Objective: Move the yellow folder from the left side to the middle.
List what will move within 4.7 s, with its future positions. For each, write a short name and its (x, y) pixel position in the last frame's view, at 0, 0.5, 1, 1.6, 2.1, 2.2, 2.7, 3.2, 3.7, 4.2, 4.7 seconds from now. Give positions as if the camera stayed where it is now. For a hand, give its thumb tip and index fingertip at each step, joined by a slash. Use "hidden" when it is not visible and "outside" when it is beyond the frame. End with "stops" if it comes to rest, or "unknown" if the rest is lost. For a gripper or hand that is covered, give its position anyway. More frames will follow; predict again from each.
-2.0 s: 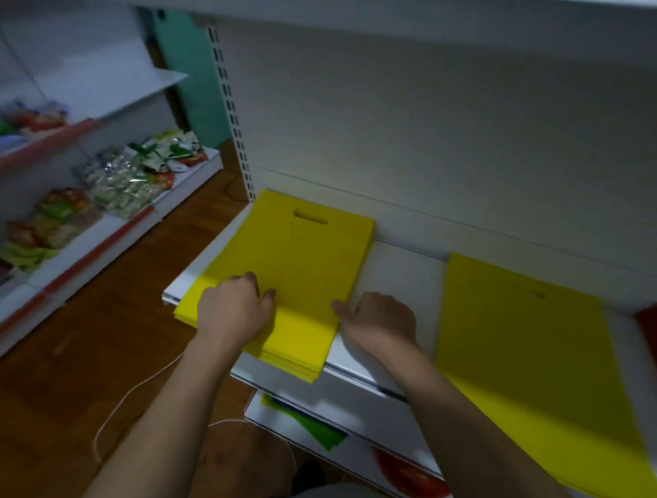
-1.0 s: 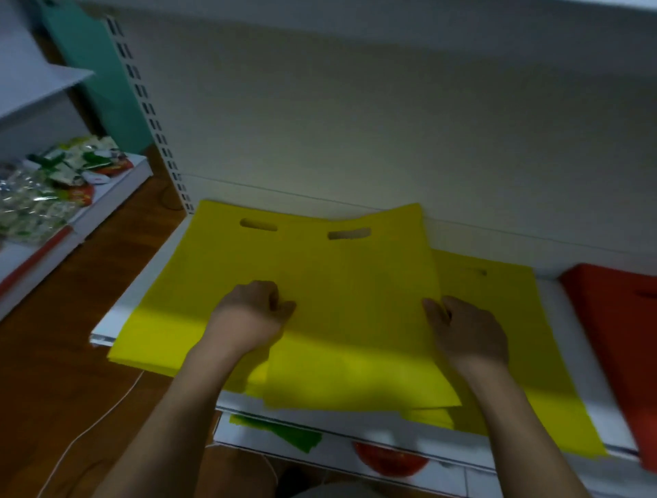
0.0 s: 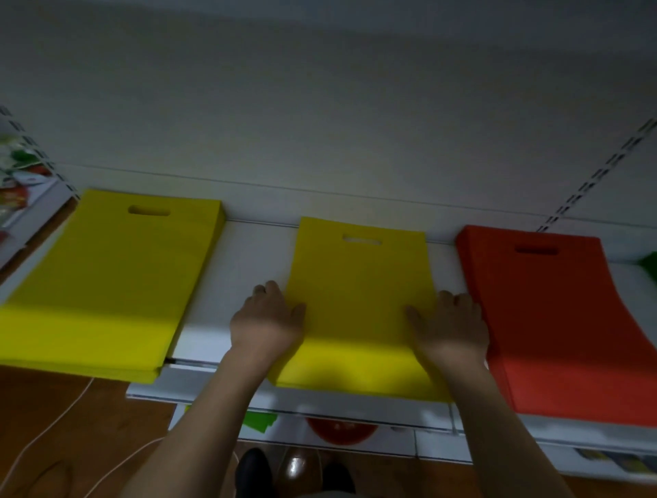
yellow folder with cut-out handle: (115, 277) (115, 277) (147, 284) (200, 282) (360, 301) (360, 305) (360, 305) (371, 306) (371, 306) (371, 306) hidden
yellow folder with cut-out handle: hidden hidden hidden (115, 268) (115, 268) (115, 268) (115, 268) (115, 268) (180, 281) (231, 270) (367, 306)
left hand: (300, 299)/(274, 295) (128, 295)/(106, 294) (63, 290)/(17, 291) (115, 273)/(77, 294) (299, 295)/(270, 299) (308, 315)/(271, 313) (298, 307)/(267, 305) (115, 303)/(94, 305) (68, 296)/(16, 292) (142, 267)/(116, 290) (317, 304)/(283, 307)
right hand: (412, 304)/(443, 303) (185, 283)/(221, 294) (185, 289)/(208, 297) (267, 266)/(279, 291) (427, 300)/(443, 316) (427, 309)/(447, 318) (399, 317)/(425, 318) (182, 295)/(210, 289) (196, 288)/(214, 296) (266, 256)/(278, 277) (434, 310)/(448, 328)

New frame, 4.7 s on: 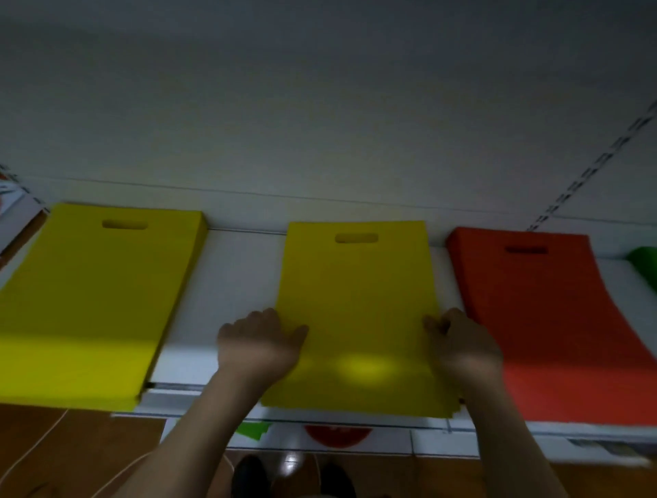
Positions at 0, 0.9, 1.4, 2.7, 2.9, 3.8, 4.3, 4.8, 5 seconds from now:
yellow folder with cut-out handle: (94, 298) (94, 298) (123, 294) (326, 309) (350, 311) (368, 309) stops
yellow folder with cut-out handle: hidden hidden hidden (86, 299) (86, 299) (86, 299) (93, 302) (117, 311) (189, 300)
left hand: (307, 317)/(272, 320) (175, 315)/(151, 335) (17, 323)/outside (256, 315)/(234, 329) (282, 329)/(250, 332) (158, 331)/(139, 330) (3, 329)/outside (35, 317)/(11, 331) (108, 305)/(85, 323)
right hand: (428, 317)/(442, 335) (243, 300)/(263, 284) (148, 310)/(178, 312) (397, 304)/(412, 329) (419, 316)/(437, 324) (231, 318)/(258, 289) (143, 317)/(183, 320) (182, 293)/(197, 312) (258, 288)/(273, 307)

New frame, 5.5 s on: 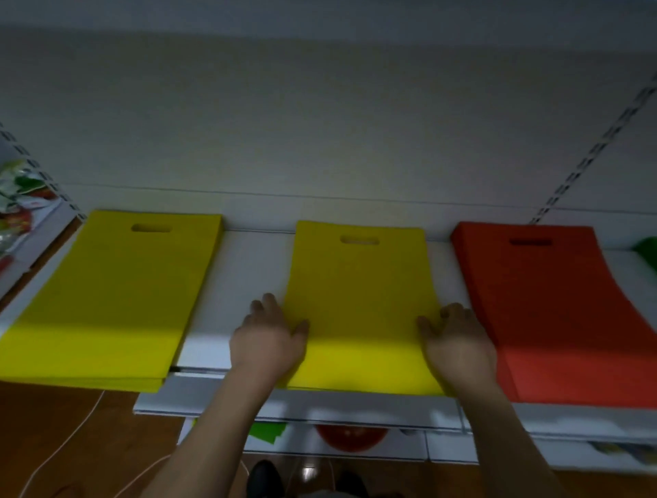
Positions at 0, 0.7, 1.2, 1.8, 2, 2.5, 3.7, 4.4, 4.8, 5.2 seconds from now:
yellow folder with cut-out handle: (121, 293) (121, 293) (162, 293) (194, 293) (235, 286) (364, 300) (356, 303) (366, 304) stops
left hand: (303, 324)/(272, 313) (245, 313)/(227, 317) (71, 313)/(30, 311) (96, 304)/(76, 318) (135, 291)/(103, 311) (297, 313)/(279, 325) (301, 303)/(284, 292) (305, 319)/(286, 320) (286, 304)/(262, 313) (108, 315)/(84, 319)
right hand: (422, 320)/(443, 324) (313, 287)/(323, 270) (157, 306)/(204, 295) (216, 280)/(233, 289) (263, 272)/(281, 281) (423, 298)/(442, 311) (389, 298)/(417, 281) (411, 301)/(427, 287) (351, 284)/(367, 264) (180, 303)/(215, 303)

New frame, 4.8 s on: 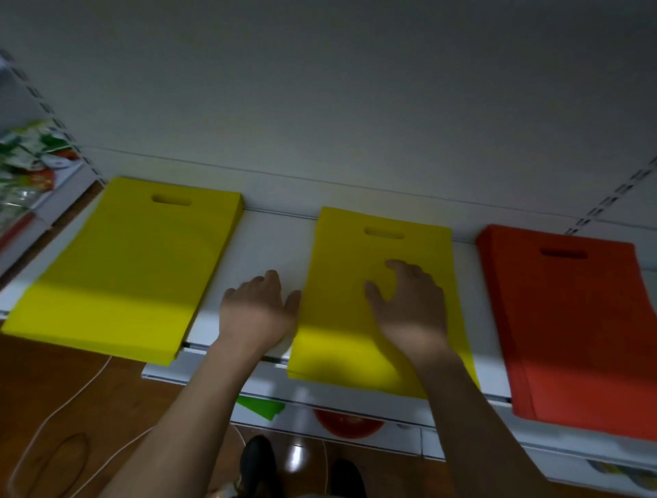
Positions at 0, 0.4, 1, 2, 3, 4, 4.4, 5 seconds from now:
yellow folder with cut-out handle: (139, 262) (139, 262) (188, 275) (383, 302) (398, 298) (398, 298) (398, 298) hidden
yellow folder with cut-out handle: hidden hidden hidden (139, 263) (139, 263) (156, 278) (305, 297) (380, 303)
left hand: (300, 292)/(275, 299) (123, 284)/(99, 286) (85, 280)/(46, 280) (321, 327)/(290, 319) (156, 275)/(138, 272) (79, 279)/(66, 289) (236, 295)/(221, 307) (317, 312)/(295, 305)
right hand: (369, 279)/(387, 259) (194, 280)/(228, 284) (205, 280)/(226, 292) (450, 318)/(469, 325) (214, 280)/(243, 278) (233, 281)/(235, 297) (389, 303)/(396, 322) (437, 330)/(461, 341)

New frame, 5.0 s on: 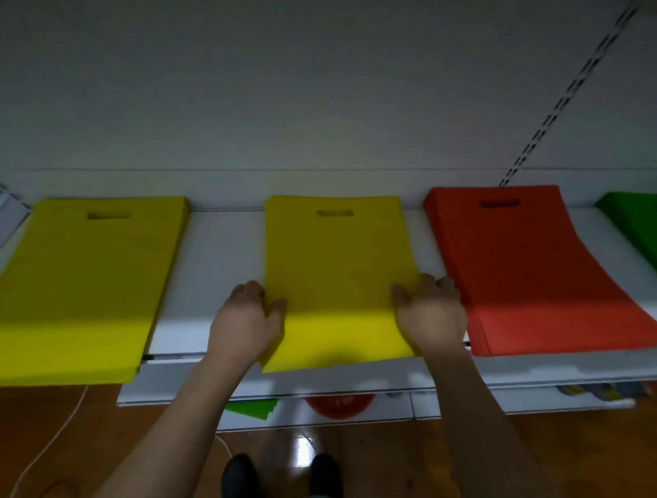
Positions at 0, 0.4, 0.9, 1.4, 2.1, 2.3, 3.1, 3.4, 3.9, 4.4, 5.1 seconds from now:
yellow folder with cut-out handle: (341, 279) (339, 275) (352, 269) (352, 269) (352, 269) (352, 269) hidden hidden hidden hidden hidden
yellow folder with cut-out handle: (82, 285) (82, 285) (82, 285) (87, 289) (136, 287) (208, 276) (341, 278) (341, 269) stops
yellow folder with cut-out handle: hidden hidden hidden hidden hidden (76, 286) (76, 286) (76, 286) (76, 286) (93, 286) (242, 279)
left hand: (280, 299)/(258, 296) (281, 293)/(261, 304) (120, 304)/(108, 302) outside (58, 292)/(37, 309) (144, 292)/(121, 310) (281, 290)/(262, 292) (247, 299)/(229, 311) (37, 314)/(16, 331) (12, 309)/outside (170, 278)/(144, 303)
right hand: (397, 294)/(420, 300) (397, 284)/(422, 294) (178, 297)/(211, 295) (149, 297)/(167, 306) (202, 269)/(219, 282) (280, 274)/(291, 288) (408, 278)/(423, 276) (354, 276)/(375, 272) (147, 291)/(186, 290) (145, 290)/(166, 299) (319, 264)/(329, 281)

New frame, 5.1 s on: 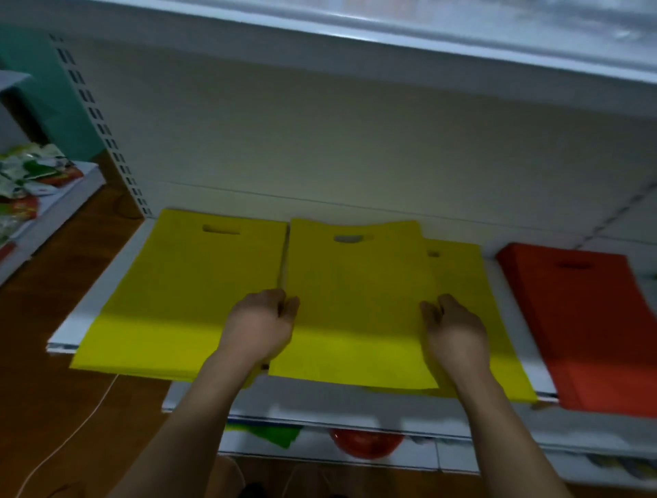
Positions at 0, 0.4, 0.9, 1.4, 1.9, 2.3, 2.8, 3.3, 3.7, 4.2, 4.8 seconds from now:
yellow folder with cut-out handle: (352, 305) (426, 312) (430, 311) (438, 312) (438, 312) (438, 312) hidden hidden hidden hidden hidden
yellow folder with cut-out handle: (193, 290) (193, 290) (193, 290) (193, 290) (218, 296) (232, 299) (396, 309) (427, 313) (428, 314) (438, 312) (438, 312)
left hand: (294, 295)/(275, 316) (380, 314)/(356, 318) (376, 309)/(351, 318) (223, 306)/(204, 321) (140, 304)/(103, 303) (167, 295)/(146, 301) (339, 316)/(314, 332) (380, 330)/(355, 342) (383, 311)/(354, 314) (211, 306)/(190, 315) (150, 303)/(111, 298)
right hand: (426, 301)/(440, 318) (498, 321)/(509, 326) (495, 324)/(511, 335) (289, 305)/(309, 301) (270, 306)/(291, 314) (299, 289)/(309, 307) (472, 313)/(487, 333) (501, 334)/(514, 338) (496, 327)/(514, 336) (291, 303)/(307, 306) (273, 301)/(290, 314)

